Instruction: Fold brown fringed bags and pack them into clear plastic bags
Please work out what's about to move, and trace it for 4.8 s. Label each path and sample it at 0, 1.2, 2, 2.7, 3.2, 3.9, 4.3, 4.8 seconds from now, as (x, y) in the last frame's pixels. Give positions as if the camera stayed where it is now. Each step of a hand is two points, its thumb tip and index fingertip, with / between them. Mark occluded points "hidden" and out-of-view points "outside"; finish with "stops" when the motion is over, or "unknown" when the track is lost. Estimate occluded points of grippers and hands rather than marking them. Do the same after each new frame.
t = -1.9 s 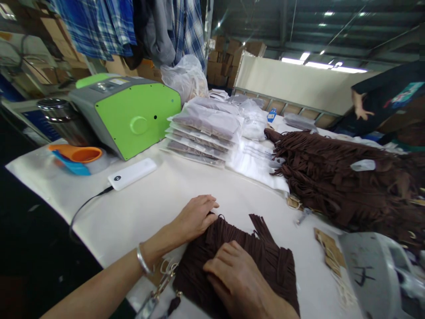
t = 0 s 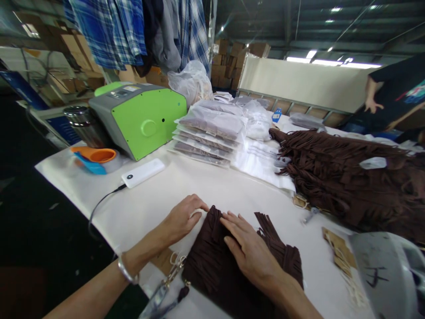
brown fringed bag: (239, 269) (241, 270) (249, 278) (241, 270) (244, 273) (239, 267) (240, 267) (244, 275)
left hand: (199, 213)/(209, 214) (215, 240)/(220, 210) (257, 261)/(267, 240) (258, 223)/(263, 226) (265, 226)/(264, 228) (258, 219)/(260, 208) (264, 220)/(265, 218) (259, 221)/(270, 223)
right hand: (228, 239)/(219, 222) (216, 267)/(213, 233) (281, 265)/(270, 248) (267, 300)/(257, 289) (304, 268)/(283, 253) (270, 232)/(269, 212) (265, 230)/(265, 219) (283, 251)/(279, 247)

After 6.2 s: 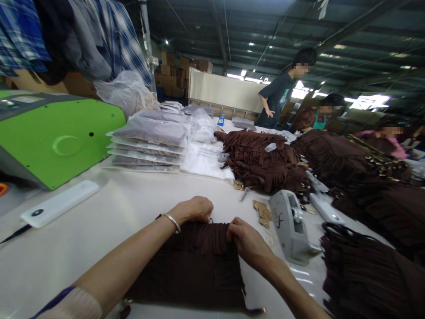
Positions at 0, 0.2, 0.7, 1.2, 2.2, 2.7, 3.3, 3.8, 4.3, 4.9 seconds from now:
brown fringed bag: (189, 265) (189, 264) (190, 264) (196, 266) (197, 262) (192, 260) (199, 258) (203, 242) (203, 252) (201, 246)
brown paper hang tag: hidden hidden (92, 295) (92, 295) (92, 295) (92, 295) (92, 295) (97, 298) (102, 298) (98, 299)
plastic-wrapped bag strap: hidden hidden hidden outside outside outside outside outside outside (158, 282)
left hand: (207, 218)/(206, 217) (208, 214)/(211, 213) (212, 269)/(214, 265) (156, 208)/(164, 201) (139, 268)/(146, 231) (116, 261)/(126, 233) (145, 304)/(152, 250) (108, 266)/(118, 249) (103, 285)/(96, 287) (103, 285)/(94, 289)
right hand: (238, 235)/(229, 241) (240, 229)/(231, 232) (240, 236)/(230, 243) (235, 245)/(228, 253) (197, 227)/(183, 229) (187, 284)/(175, 256) (183, 308)/(182, 254) (180, 281)/(183, 232) outside/(128, 272) outside

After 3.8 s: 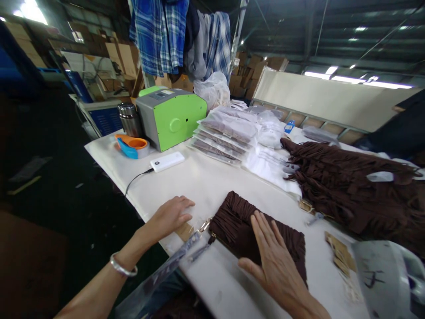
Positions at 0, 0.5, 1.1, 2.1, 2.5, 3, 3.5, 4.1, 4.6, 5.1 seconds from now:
brown fringed bag: (256, 239) (261, 247) (260, 242) (260, 242) (260, 242) (261, 239) (255, 238) (254, 235) stops
brown paper hang tag: (185, 231) (186, 233) (183, 232) (207, 224) (233, 206) (237, 206) hidden hidden (237, 203) (237, 203)
plastic-wrapped bag strap: (163, 273) (163, 273) (215, 247) (228, 256) (240, 277) stops
left hand: (192, 214)/(197, 207) (187, 225)/(184, 224) (187, 225)/(182, 224) (217, 214)/(217, 204) (224, 194)/(223, 193) (234, 212)/(237, 198) (246, 239)/(249, 209) (260, 241)/(262, 209) (265, 228)/(266, 226) (260, 219)/(272, 223)
right hand: (240, 258)/(252, 220) (208, 261)/(211, 226) (192, 304)/(209, 289) (233, 250)/(228, 238) (237, 211)/(235, 220) (267, 202)/(265, 203) (297, 256)/(308, 237) (290, 250)/(304, 234) (294, 250)/(299, 232) (290, 255)/(284, 236)

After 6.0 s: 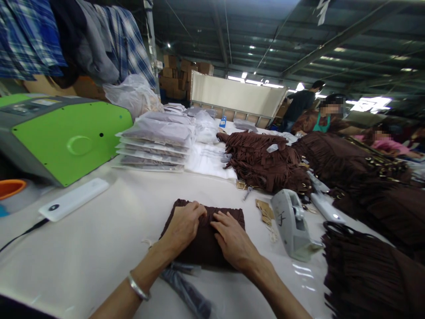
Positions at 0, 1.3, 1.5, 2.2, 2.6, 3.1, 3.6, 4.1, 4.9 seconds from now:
left hand: (197, 216)/(206, 220) (201, 219)/(206, 220) (205, 220)/(213, 218) (204, 230)/(207, 230) (204, 222)/(205, 221) (205, 225)/(208, 226) (199, 227)/(208, 229) (206, 224)/(217, 225) (215, 234)/(229, 238)
right hand: (217, 234)/(209, 224) (218, 225)/(211, 224) (218, 227)/(210, 226) (220, 233)/(213, 228) (217, 233)/(212, 220) (217, 230)/(213, 221) (216, 238)/(209, 234) (242, 224)/(236, 220) (239, 227)/(235, 227)

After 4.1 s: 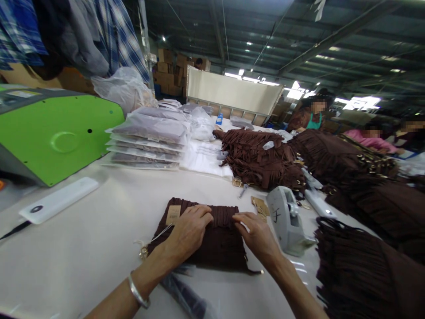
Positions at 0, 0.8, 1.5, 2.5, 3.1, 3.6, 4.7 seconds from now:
left hand: (202, 223)/(213, 224) (211, 233)/(225, 237) (222, 225)/(227, 228) (155, 225)/(158, 208) (158, 242)/(166, 233) (148, 254)/(165, 247) (194, 264)/(189, 221)
right hand: (238, 222)/(232, 219) (235, 225)/(231, 226) (235, 228)/(229, 229) (245, 225)/(248, 209) (212, 241)/(215, 218) (179, 249)/(172, 249) (225, 235)/(232, 210)

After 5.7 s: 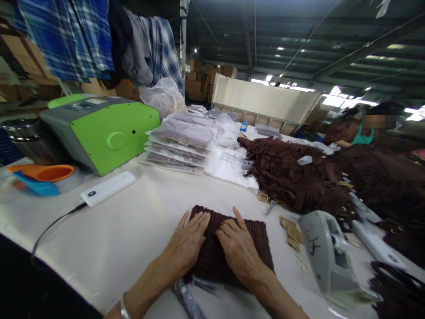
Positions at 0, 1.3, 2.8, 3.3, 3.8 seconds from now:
brown fringed bag: (226, 246) (226, 246) (218, 235) stops
left hand: (199, 234)/(212, 216) (202, 221)/(211, 208) (191, 186)/(195, 189) (193, 192)/(198, 192) (197, 189)/(199, 192)
right hand: (219, 234)/(215, 240) (204, 237)/(210, 213) unknown

